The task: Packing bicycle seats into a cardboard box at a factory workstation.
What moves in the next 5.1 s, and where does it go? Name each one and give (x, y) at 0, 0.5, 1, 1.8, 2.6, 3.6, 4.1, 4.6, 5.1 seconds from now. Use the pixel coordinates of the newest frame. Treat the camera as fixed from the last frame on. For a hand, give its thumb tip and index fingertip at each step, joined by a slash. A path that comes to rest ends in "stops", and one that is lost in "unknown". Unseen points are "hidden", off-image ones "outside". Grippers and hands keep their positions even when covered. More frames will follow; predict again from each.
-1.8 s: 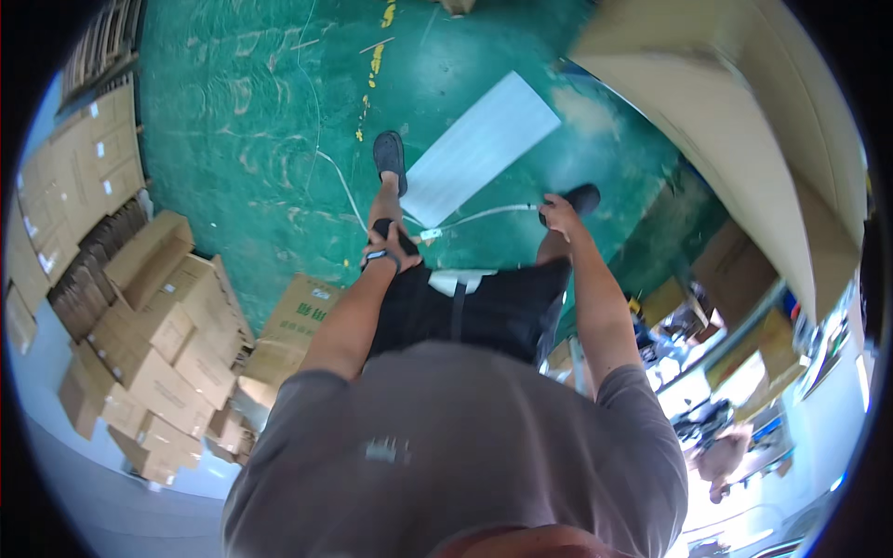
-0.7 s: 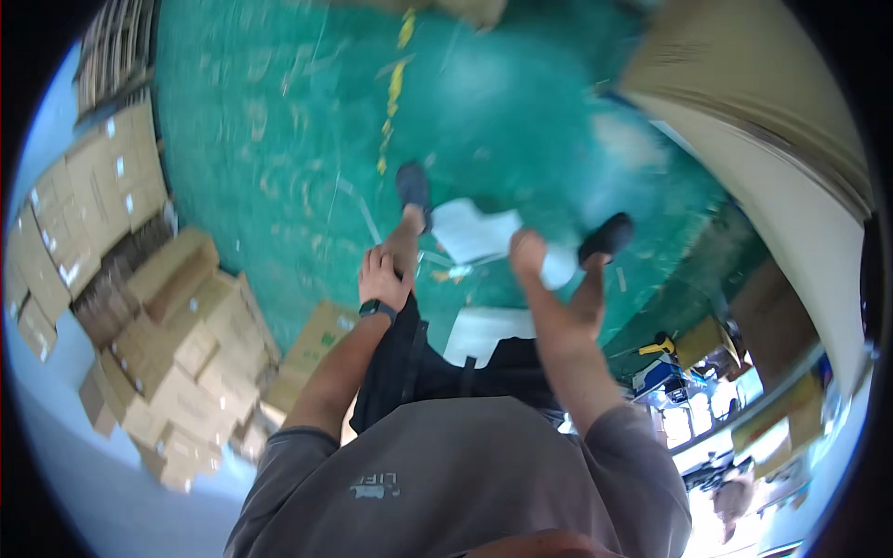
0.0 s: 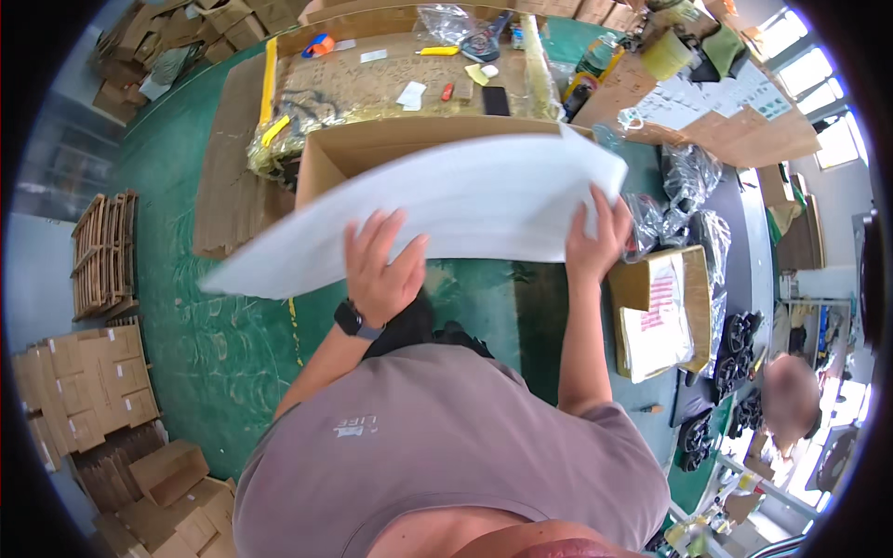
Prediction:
white foam sheet: (446, 202) (470, 189) (518, 188) stops
bagged black bicycle seat: (642, 223) (642, 223) (642, 223) (654, 209) (439, 186) (412, 212) (390, 208) stops
bagged black bicycle seat: hidden (726, 232) (722, 236) (718, 232) (545, 169) hidden hidden hidden hidden
bagged black bicycle seat: hidden (679, 235) (679, 235) (679, 235) (679, 235) (679, 235) (691, 245) (646, 184) (483, 174)
bagged black bicycle seat: hidden (693, 192) (693, 192) (693, 192) (693, 192) (693, 192) (693, 192) (693, 192) (662, 193)
left hand: (414, 248)/(414, 226) (434, 207)/(447, 185) (638, 204)/(641, 177) (651, 195)/(642, 186) (416, 181)/(421, 176) (417, 218)/(405, 205) (648, 196)/(644, 185) (676, 189)/(676, 210) (556, 208)/(532, 193)
right hand: (585, 207)/(593, 189) (536, 181)/(537, 164) (713, 252)/(735, 256) (703, 249)/(725, 260) (572, 189)/(560, 196) (595, 166)/(593, 159) (676, 232)/(696, 231) (705, 205)/(706, 199) (666, 197)/(676, 194)

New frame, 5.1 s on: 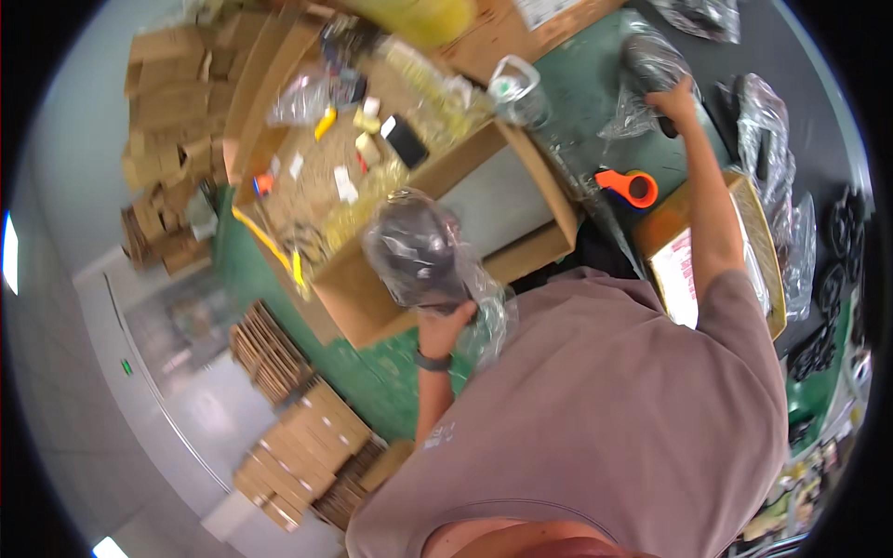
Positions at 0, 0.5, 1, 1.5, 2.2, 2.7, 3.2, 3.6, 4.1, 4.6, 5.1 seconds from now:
bagged black bicycle seat: (423, 255) (467, 248) (452, 239) (446, 237) (446, 237) (446, 237) hidden hidden hidden hidden hidden
bagged black bicycle seat: (653, 77) (516, 251) (483, 203) stops
bagged black bicycle seat: (760, 126) (760, 126) (760, 126) (756, 117) (486, 248) (502, 203) hidden hidden hidden hidden (524, 191)
bagged black bicycle seat: (779, 195) (779, 195) (779, 195) (779, 195) (779, 195) (779, 195) (779, 195) (771, 196) (798, 170) (432, 244) (421, 265)
bagged black bicycle seat: (800, 258) (800, 258) (800, 258) (800, 258) (800, 258) (800, 258) (800, 258) (793, 254) (808, 281) (508, 222) (447, 262)
left hand: (468, 307)/(453, 281) (449, 236)/(457, 232) (470, 271)/(471, 251) (485, 268)/(472, 244) (449, 297)/(438, 284) (419, 301)/(409, 285) (737, 214)/(758, 212) (782, 178)/(792, 185) (757, 187)/(753, 157) (438, 298)/(434, 275) (434, 277)/(420, 273)
right hand: (654, 96)/(669, 74) (528, 261)/(528, 243) (493, 248)/(488, 237) (754, 140)/(778, 119) (532, 228)/(512, 207) (487, 203)/(481, 191) (799, 277)/(818, 270) (776, 279)/(808, 282) (802, 298)/(797, 299) (570, 243)/(550, 197) (430, 248)/(432, 247)

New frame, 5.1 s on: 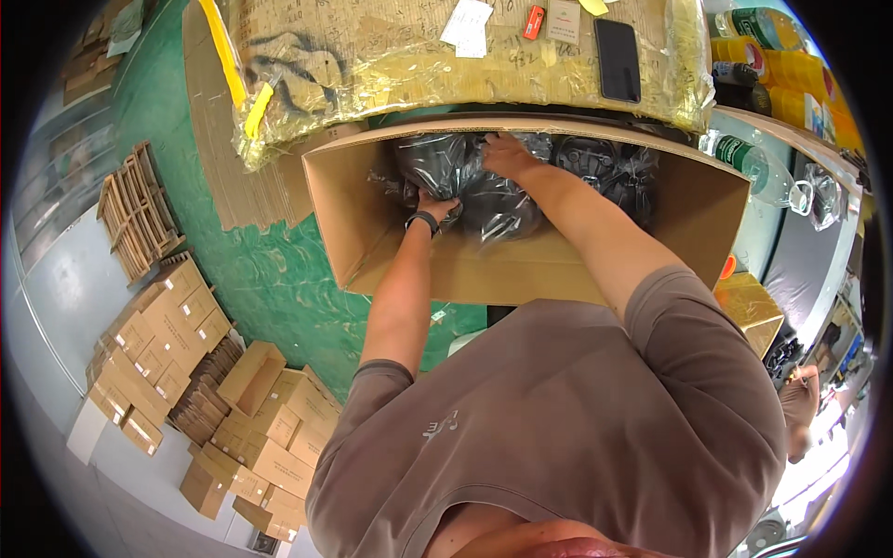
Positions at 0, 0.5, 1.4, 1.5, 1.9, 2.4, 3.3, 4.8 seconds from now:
bagged black bicycle seat: (502, 193) (494, 173) (494, 173) (494, 173) (494, 173) (494, 173) hidden hidden
bagged black bicycle seat: (825, 203) (825, 203) (810, 207) (793, 202) (796, 217) (562, 171) hidden hidden
left hand: (458, 195)/(431, 176) (475, 200)/(432, 175) (605, 276)/(600, 230) (610, 271)/(605, 224) (591, 260)/(583, 218) (544, 276)/(538, 241) (700, 391)/(706, 381) (700, 350)/(698, 349)
right hand: (499, 168)/(499, 166) (748, 264)/(736, 242) (803, 211)/(816, 189) (792, 218)/(800, 193) (790, 243)/(786, 226) (560, 209)/(600, 168) (708, 399)/(712, 390) (671, 417)/(674, 414)

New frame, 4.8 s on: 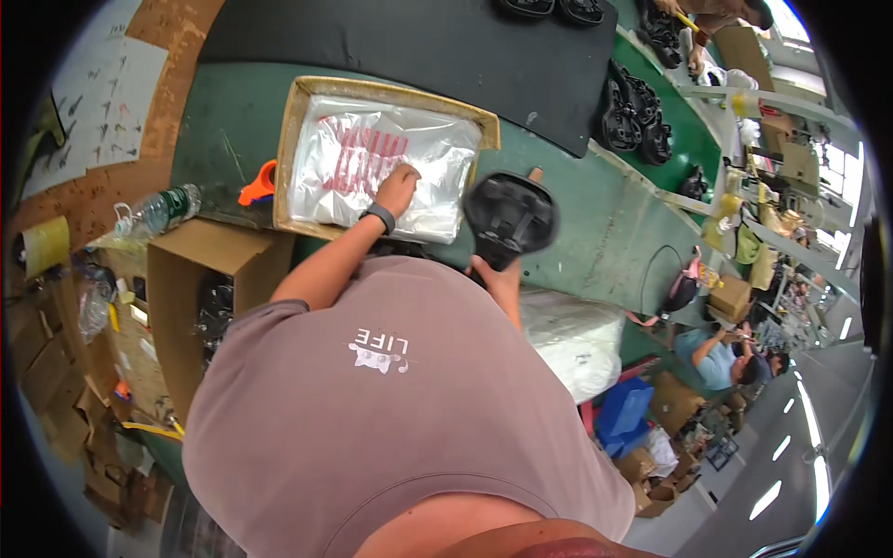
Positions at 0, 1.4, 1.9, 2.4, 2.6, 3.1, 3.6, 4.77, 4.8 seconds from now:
black bicycle seat: (509, 219) (251, 93) stops
black bicycle seat: outside outside (541, 107) (505, 202) (502, 216) (470, 195) (443, 216) hidden hidden
black bicycle seat: outside outside outside outside outside outside outside (562, 33) (555, 41)
clear plastic bag: (384, 160) (267, 76) stops
left hand: (411, 177)/(416, 177) (361, 111)/(361, 94) (421, 117)/(429, 105) (459, 180)/(449, 173) (453, 180)/(446, 176) (404, 161)/(406, 167) (374, 201)/(380, 204) outside outside
right hand: (472, 256)/(490, 236) outside (577, 117)/(547, 100) (501, 224)/(529, 208) (491, 254)/(538, 226) (449, 249)/(466, 223) (446, 229)/(439, 201) (536, 40)/(566, 35) (529, 49)/(560, 45)

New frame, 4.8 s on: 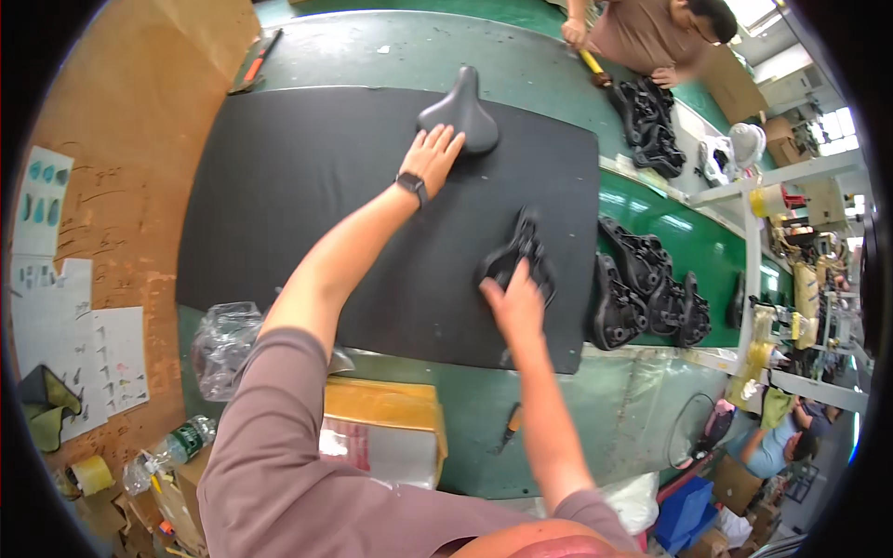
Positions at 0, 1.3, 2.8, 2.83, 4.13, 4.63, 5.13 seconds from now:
black bicycle seat: (460, 119) (481, 486) (399, 428) (389, 418) (180, 364) stops
black bicycle seat: (518, 265) (392, 338) (392, 338) (393, 338) (420, 320) (522, 425) (498, 489)
clear plastic bag: hidden (351, 422) (288, 487) (292, 475) (181, 361) stops
left hand: (445, 162)/(459, 134) (420, 448)/(409, 437) (239, 498)/(248, 496) (241, 485)/(252, 484) (215, 417)/(203, 407) (421, 449)/(414, 442) (416, 450)/(412, 443)
right hand: (488, 285)/(529, 260) (483, 516)/(510, 510) (366, 534)/(373, 513) (360, 531)/(366, 509) (448, 359)/(450, 316) (496, 454)/(509, 447) (480, 523)/(472, 510)

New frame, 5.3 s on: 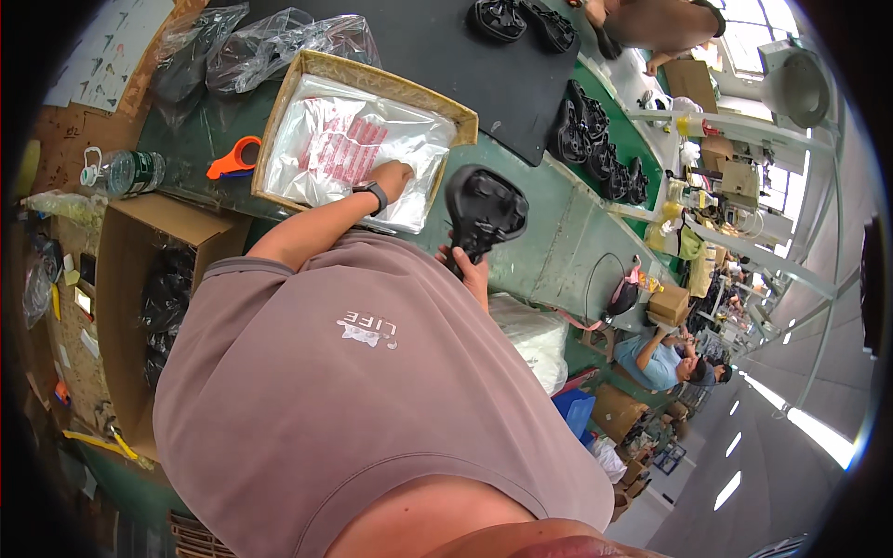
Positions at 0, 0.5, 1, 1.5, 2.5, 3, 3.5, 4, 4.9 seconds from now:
black bicycle seat: (483, 213) (394, 187) (413, 163) (394, 187) (516, 200) (424, 135) (404, 153) (507, 90) (467, 152)
clear plastic bag: (356, 146) (348, 140) (337, 142) (381, 122) (334, 149) (315, 226) (315, 189) (504, 55) (437, 90)
left hand: (408, 174)/(407, 175) (383, 131)/(386, 128) (369, 144)/(364, 145) (398, 128)/(401, 128) (280, 149)/(283, 146) (333, 197)/(349, 193) (322, 93)/(340, 101) (423, 24)/(435, 30) (383, 143)/(388, 166)
right hand: (457, 245)/(464, 231) (408, 211)/(421, 171) (403, 206)/(426, 183) (406, 202)/(421, 171) (499, 261)/(482, 229) (422, 215)/(407, 187) (431, 196)/(439, 146) (501, 124)/(506, 111) (455, 221)/(439, 186)

